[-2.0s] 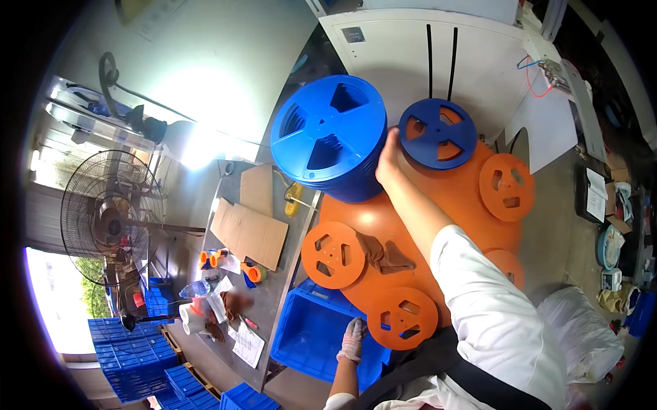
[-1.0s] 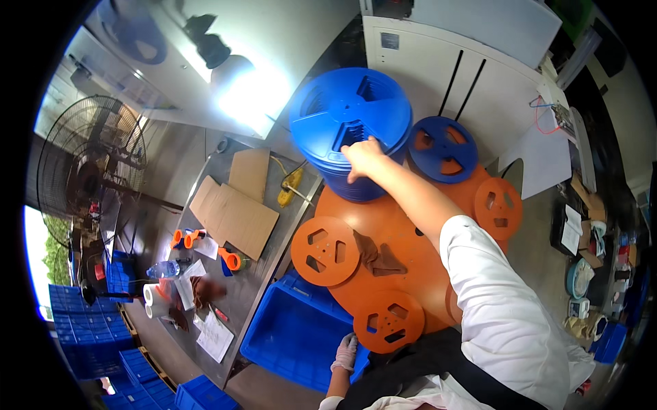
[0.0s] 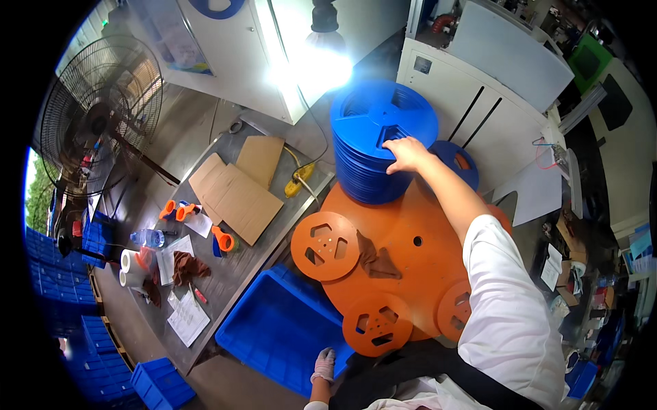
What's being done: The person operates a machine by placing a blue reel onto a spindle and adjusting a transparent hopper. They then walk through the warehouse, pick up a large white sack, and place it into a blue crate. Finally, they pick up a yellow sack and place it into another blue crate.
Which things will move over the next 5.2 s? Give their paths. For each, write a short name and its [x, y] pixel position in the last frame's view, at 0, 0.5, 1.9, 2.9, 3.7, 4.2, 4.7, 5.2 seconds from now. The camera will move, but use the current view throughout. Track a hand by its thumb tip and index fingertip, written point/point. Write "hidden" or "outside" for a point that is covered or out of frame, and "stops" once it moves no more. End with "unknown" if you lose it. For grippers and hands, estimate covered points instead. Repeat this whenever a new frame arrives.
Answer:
stack of blue reels: [382, 138] [380, 125] [380, 125] hidden hidden hidden hidden hidden
left hand: [332, 350]/[331, 348] [331, 355]/[327, 341] [540, 270]/[533, 266] [532, 171]/[526, 173] [539, 83]/[534, 84] [535, 45]/[533, 44] [530, 40]/[527, 40] [530, 40]/[526, 40]
right hand: [391, 172]/[386, 146] [461, 324]/[458, 310] [544, 319]/[541, 319] [568, 167]/[566, 166] [548, 119]/[547, 121] [532, 51]/[530, 49] [521, 41]/[519, 38] [519, 38]/[519, 38]

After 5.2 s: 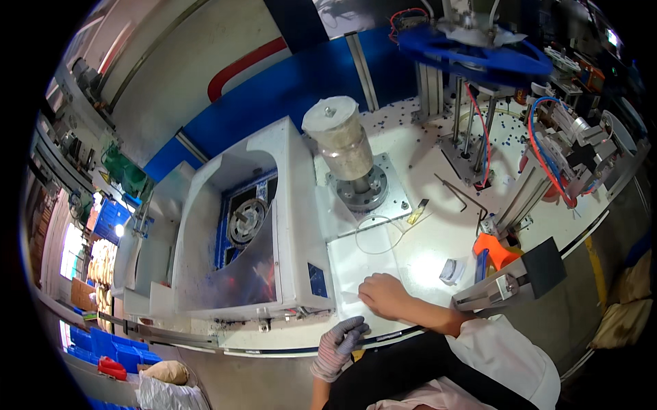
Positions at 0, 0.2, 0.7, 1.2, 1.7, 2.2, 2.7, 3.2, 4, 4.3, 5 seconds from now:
translucent white sheet with center hole: [364, 272] [364, 276] [386, 256] [381, 299] [377, 299] [357, 304] [364, 313] [368, 312] [363, 323] [358, 319] [359, 318]
worn clear plastic film cover: [331, 116] [331, 116] [331, 116] [331, 116] [331, 116] [331, 116] [331, 116] [331, 116] [331, 116] [350, 110] [342, 114]
left hand: [356, 332]/[360, 320] [351, 333]/[355, 320] [344, 334]/[349, 322] [330, 299]/[365, 281] [348, 310]/[352, 300] [326, 324]/[327, 315] [337, 331]/[335, 325] [344, 337]/[335, 327] [335, 331]/[339, 330] stops
right hand: [363, 297]/[366, 296] [366, 293]/[369, 294] [409, 252]/[395, 242] [422, 270]/[393, 264] [424, 278]/[415, 282] [411, 277]/[408, 291] [397, 271]/[407, 278] [398, 277]/[406, 285] [379, 102]/[381, 96] [341, 89]/[344, 89] [335, 96]/[338, 95]

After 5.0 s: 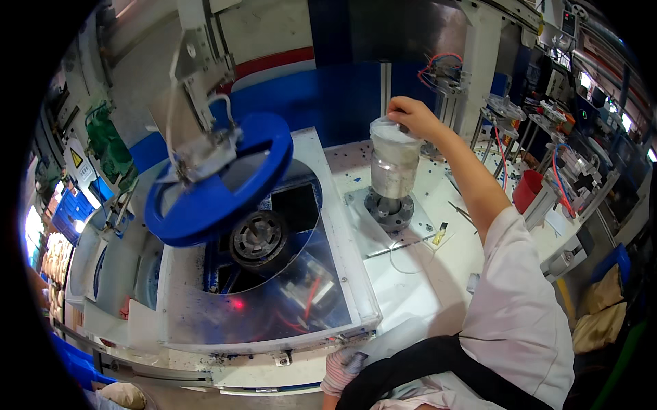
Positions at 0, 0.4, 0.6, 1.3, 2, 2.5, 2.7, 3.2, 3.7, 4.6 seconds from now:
worn clear plastic film cover: [395, 133] [414, 152] [415, 162] [403, 154] [413, 158] [392, 155] [389, 156] [383, 164] [387, 154] [406, 165]
right hand: [389, 115]/[391, 115] [437, 162]/[439, 162] [428, 176]/[431, 175] [408, 122]/[407, 127] [431, 155]/[433, 150] [391, 159]/[393, 154] [392, 165]/[392, 162] [373, 136]/[377, 118] [371, 142]/[369, 133] [366, 168]/[365, 146]

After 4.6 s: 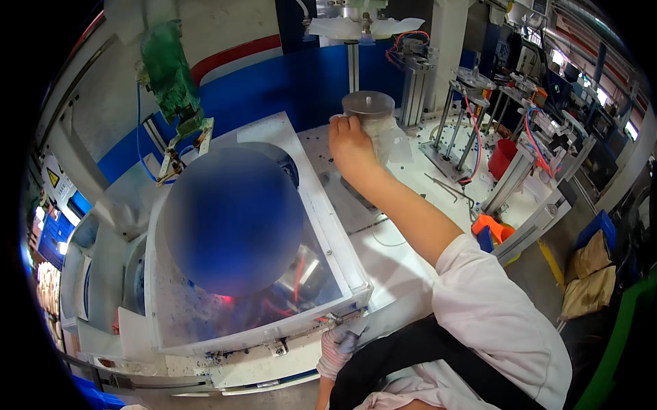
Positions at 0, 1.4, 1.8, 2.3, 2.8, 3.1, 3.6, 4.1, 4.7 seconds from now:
translucent white sheet with center hole: [390, 318] [380, 308] [374, 312] [370, 312] [378, 316] [421, 284] [349, 126] [354, 108] [368, 125]
worn clear plastic film cover: [380, 135] [356, 134] [352, 136] [374, 131] [370, 133] [371, 130] hidden hidden hidden
left hand: [358, 331]/[362, 323] [354, 328]/[357, 328] [354, 328]/[357, 327] [356, 328]/[358, 325] [371, 338]/[370, 331] [401, 259]/[404, 244] [335, 87]/[328, 89] [340, 82]/[327, 87] [359, 101]/[363, 95]
right hand: [340, 144]/[338, 122] [370, 102]/[362, 101] [369, 115]/[367, 117] [335, 151]/[330, 131] [354, 166]/[354, 145] [374, 151]/[378, 134] [426, 144]/[420, 105] [394, 101]/[395, 90] [424, 128]/[433, 118]

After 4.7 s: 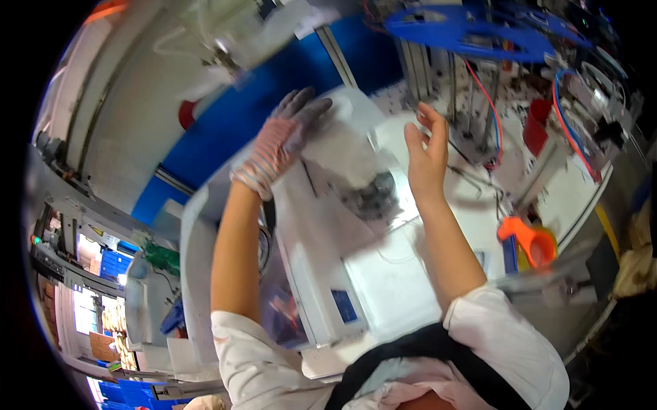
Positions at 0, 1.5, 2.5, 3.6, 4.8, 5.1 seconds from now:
translucent white sheet with center hole: [343, 133] [331, 121] stops
white zip tie: [398, 246] [319, 86] [323, 96] [332, 131] [360, 104] [357, 106]
left hand: [317, 113]/[327, 98] [296, 97]/[297, 93] [303, 106]/[303, 103] [305, 111]/[306, 95] [311, 117]/[310, 99] [318, 99]/[323, 98]
right hand: [408, 127]/[423, 106] [343, 81]/[339, 80] [348, 89]/[344, 89] [349, 97]/[348, 93] [370, 154]/[379, 118] [360, 96]/[348, 90]

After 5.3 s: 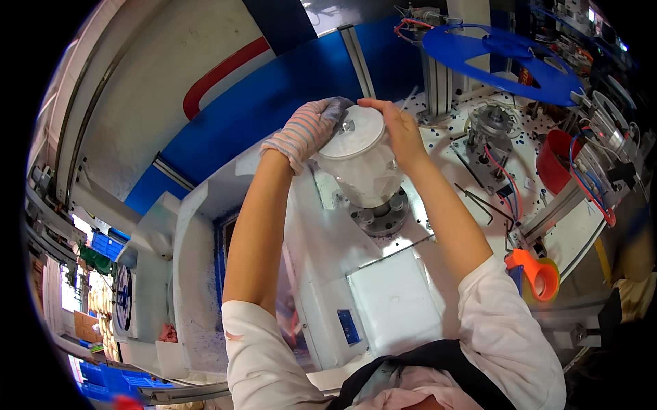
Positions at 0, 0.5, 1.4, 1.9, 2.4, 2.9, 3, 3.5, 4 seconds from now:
small blade with yellow taped handle: [443, 235] [443, 235] [443, 235] [443, 235] [449, 216] [368, 192] [365, 183] [369, 181] hidden
left hand: [341, 110]/[346, 109] [305, 131]/[309, 125] [340, 187]/[346, 173] [339, 216]/[334, 164] [338, 191]/[337, 157] [333, 178]/[336, 163] [336, 175]/[338, 161] [356, 196]/[354, 188] [345, 185]/[344, 180]
right hand: [388, 102]/[361, 104] [419, 138]/[404, 125] [406, 178]/[405, 169] [449, 257]/[461, 236] [446, 227]/[449, 224] [377, 204]/[381, 188] [371, 191]/[374, 178] [382, 187]/[378, 177] [379, 190]/[381, 179]

